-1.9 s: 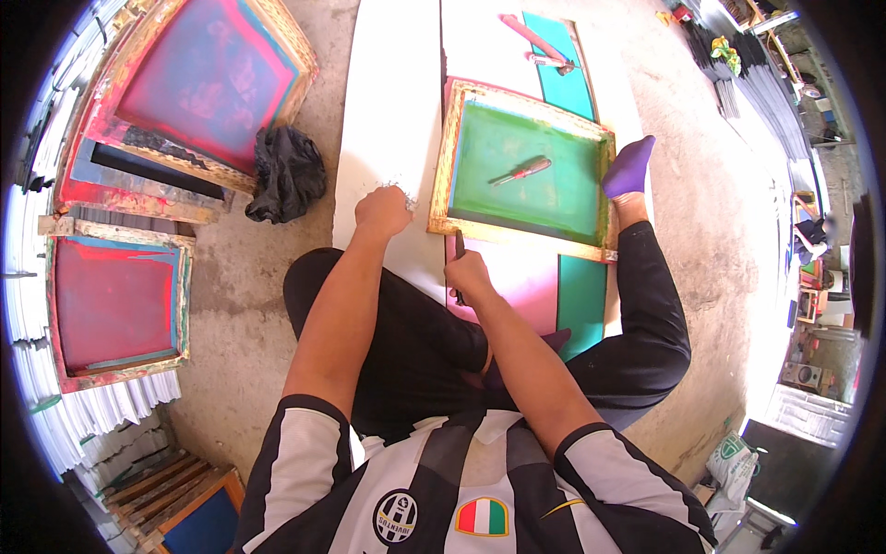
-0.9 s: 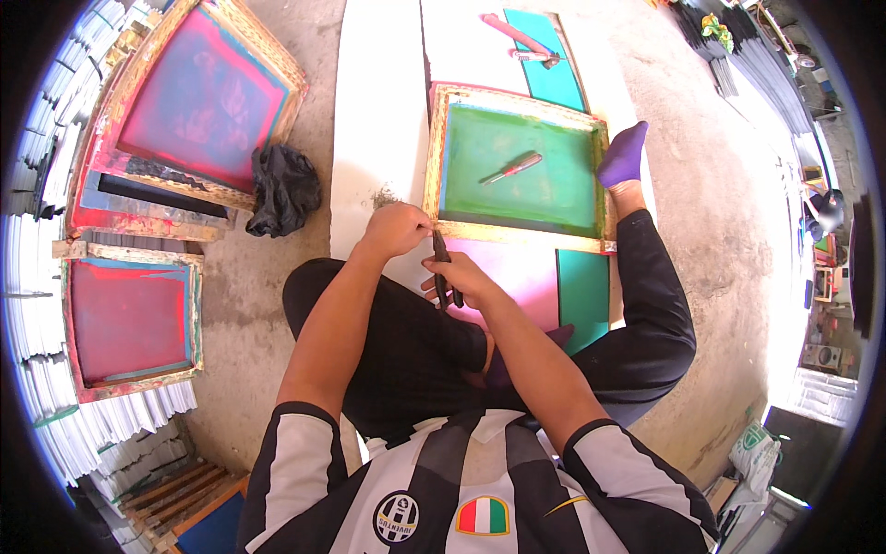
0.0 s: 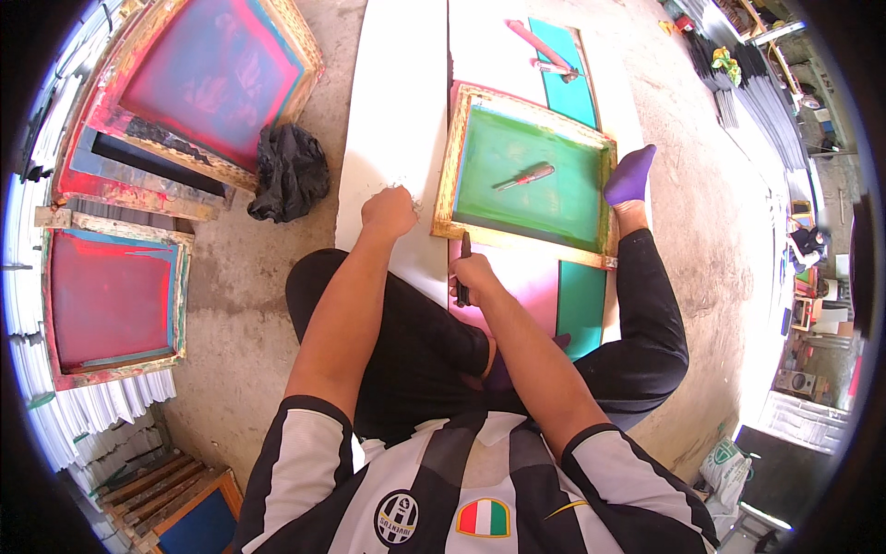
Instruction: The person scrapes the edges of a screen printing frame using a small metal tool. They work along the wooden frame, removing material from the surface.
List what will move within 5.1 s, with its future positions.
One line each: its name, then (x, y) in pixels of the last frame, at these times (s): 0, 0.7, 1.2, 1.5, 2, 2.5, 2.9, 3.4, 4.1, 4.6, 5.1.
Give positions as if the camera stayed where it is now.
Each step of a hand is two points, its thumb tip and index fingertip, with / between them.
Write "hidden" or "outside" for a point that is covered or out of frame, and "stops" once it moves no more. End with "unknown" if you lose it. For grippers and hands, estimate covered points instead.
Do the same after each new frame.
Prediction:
dark metal pliers: (465, 262) (462, 265) (450, 262) (465, 264) (472, 259) (471, 259) (466, 259) (434, 262) (448, 267) stops
left hand: (413, 216)/(402, 212) (416, 216)/(401, 215) (436, 235)/(434, 231) (425, 223)/(421, 221) (430, 220)/(426, 220) (407, 213)/(401, 212) (402, 213)/(393, 210) (421, 238)/(421, 231) (419, 228)/(416, 225) (413, 220)/(407, 219) (413, 220)/(405, 218)
right hand: (449, 264)/(450, 269) (447, 277)/(448, 272) (437, 274)/(434, 272) (450, 261)/(448, 267) (461, 260)/(460, 266) (464, 267)/(462, 272) (463, 261)/(458, 268) (427, 273)/(426, 277) (434, 262)/(434, 268) (438, 263)/(439, 273) (447, 268)/(445, 274)

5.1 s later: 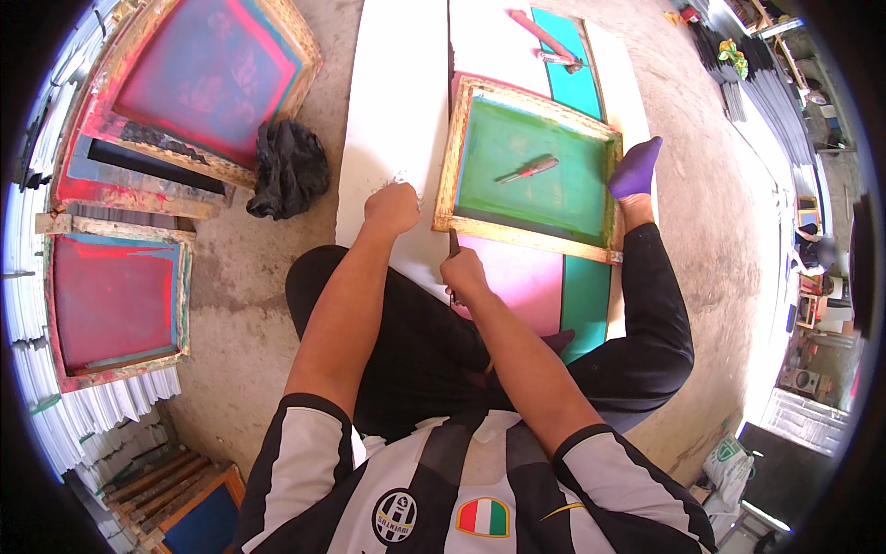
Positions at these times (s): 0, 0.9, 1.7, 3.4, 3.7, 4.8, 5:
dark metal pliers: (455, 256) (454, 261) (456, 261) (441, 261) (454, 260) (476, 269) (477, 267)
left hand: (416, 213)/(408, 211) (428, 219)/(425, 211) (419, 216)/(416, 215) (420, 224)/(419, 221) (407, 215)/(405, 213) (443, 217)/(442, 216) (449, 225)/(446, 226)
right hand: (451, 261)/(448, 267) (442, 275)/(442, 272) (441, 259)/(443, 267) (429, 263)/(425, 262) (440, 258)/(441, 263) (461, 267)/(462, 270) (464, 268)/(464, 269)

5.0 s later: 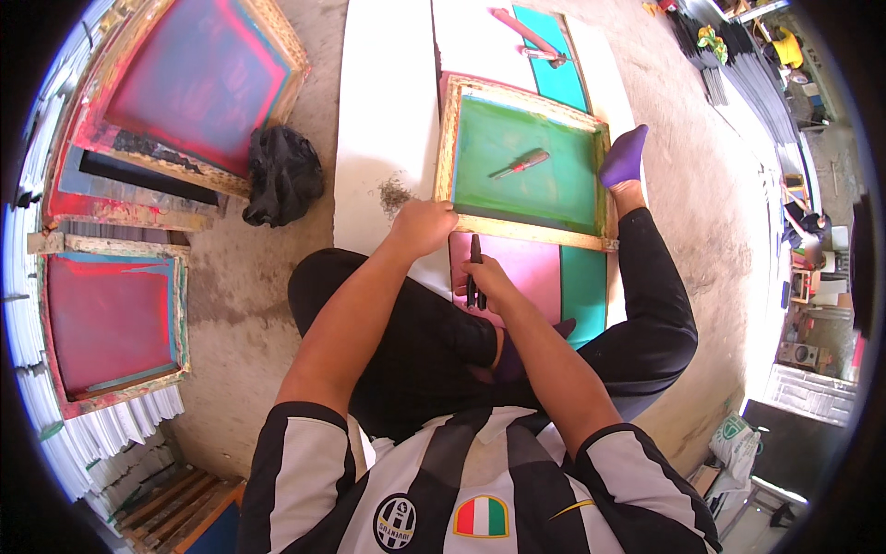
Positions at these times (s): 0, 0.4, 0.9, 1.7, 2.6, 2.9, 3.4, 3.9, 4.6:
dark metal pliers: (475, 263) (475, 264) (466, 268) (443, 257) (459, 246) (459, 248) (466, 241) (468, 235) (466, 245)
left hand: (445, 224)/(442, 225) (435, 232)/(434, 226) (427, 227)/(425, 222) (437, 208)/(439, 202) (448, 198)/(447, 192) (444, 196)/(441, 191) (441, 198)/(437, 196) stops
right hand: (462, 265)/(462, 266) (463, 264)/(461, 264) (456, 270)/(452, 270) (432, 256)/(431, 264) (454, 245)/(463, 253) (449, 243)/(454, 245) (469, 251)/(473, 250) (484, 241)/(484, 244) (474, 253)/(474, 251)

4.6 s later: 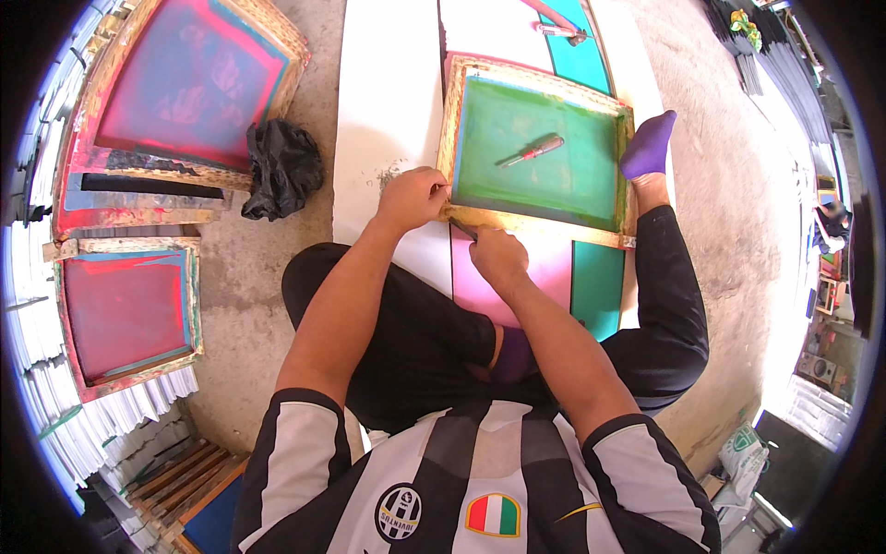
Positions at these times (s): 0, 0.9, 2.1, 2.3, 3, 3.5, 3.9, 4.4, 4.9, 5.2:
dark metal pliers: (473, 235) (470, 241) (462, 247) (463, 241) (471, 240) (470, 239) (466, 241) (457, 247) (465, 245) (468, 243)
left hand: (447, 190)/(441, 189) (446, 216)/(449, 211) (423, 193)/(409, 193) (428, 193)/(413, 193) (437, 195)/(424, 196) (439, 197)/(429, 195) (438, 199)/(427, 198) (438, 218)/(438, 213) (415, 205)/(406, 202) (420, 206)/(409, 201)
right hand: (480, 244)/(483, 242) (462, 249)/(466, 239) (450, 250)/(452, 253) (450, 246)/(452, 254) (464, 246)/(463, 254) (466, 251)/(468, 258) (459, 248)/(464, 254) (447, 260)/(446, 259) (454, 236)/(452, 257) (455, 231)/(456, 254)

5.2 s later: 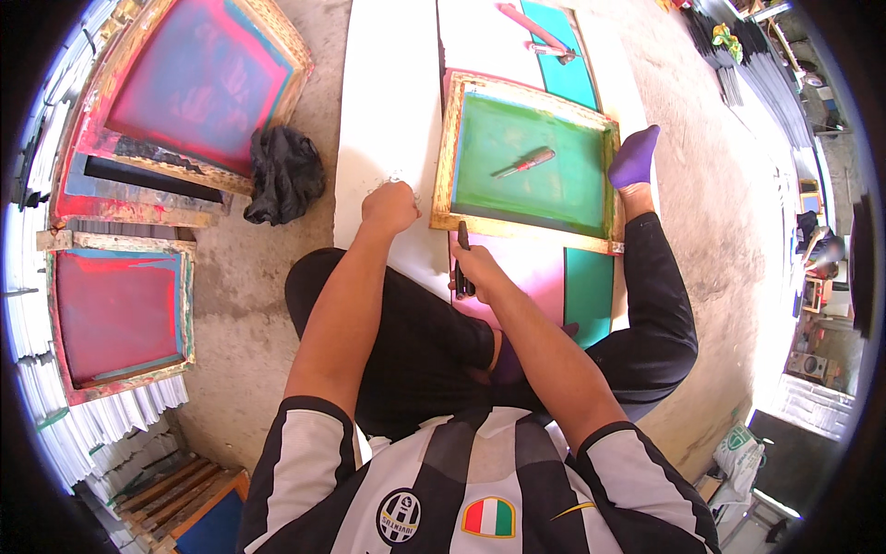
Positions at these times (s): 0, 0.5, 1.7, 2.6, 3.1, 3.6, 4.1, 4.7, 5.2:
left hand: (417, 216)/(406, 211) (422, 214)/(412, 211) (426, 216)/(413, 212) (417, 217)/(413, 215) (419, 214)/(412, 210) (423, 212)/(419, 209) (424, 213)/(421, 210) (421, 217)/(403, 207) (427, 228)/(425, 221)
right hand: (451, 240)/(453, 263) (448, 241)/(450, 262) (451, 268)/(451, 268) (432, 251)/(435, 261) (438, 252)/(442, 266) (448, 259)/(449, 269) (440, 257)/(442, 265) (446, 262)/(447, 262) (438, 268)/(439, 267)

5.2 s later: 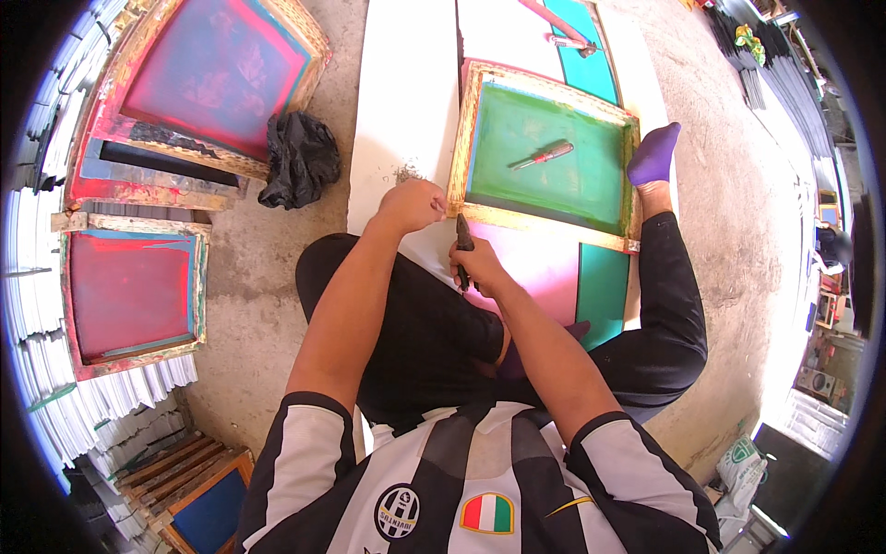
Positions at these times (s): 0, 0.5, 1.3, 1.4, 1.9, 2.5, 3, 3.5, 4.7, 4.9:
dark metal pliers: (464, 245) (462, 247) (484, 242) stops
left hand: (441, 218)/(439, 210) (444, 216)/(441, 213) (425, 201)/(422, 198) (426, 202)/(422, 198) (422, 203)/(414, 197) (421, 204)/(414, 196) (431, 209)/(414, 198) (433, 208)/(426, 200) (438, 204)/(440, 202) (435, 203)/(437, 200)
right hand: (451, 258)/(452, 258) (449, 240)/(449, 251) (473, 241)/(475, 256) (473, 240)/(477, 256) (478, 245)/(486, 257) (482, 245)/(487, 256) (481, 246)/(483, 259) (477, 247)/(480, 257) (464, 240)/(469, 254) (469, 241)/(473, 253)

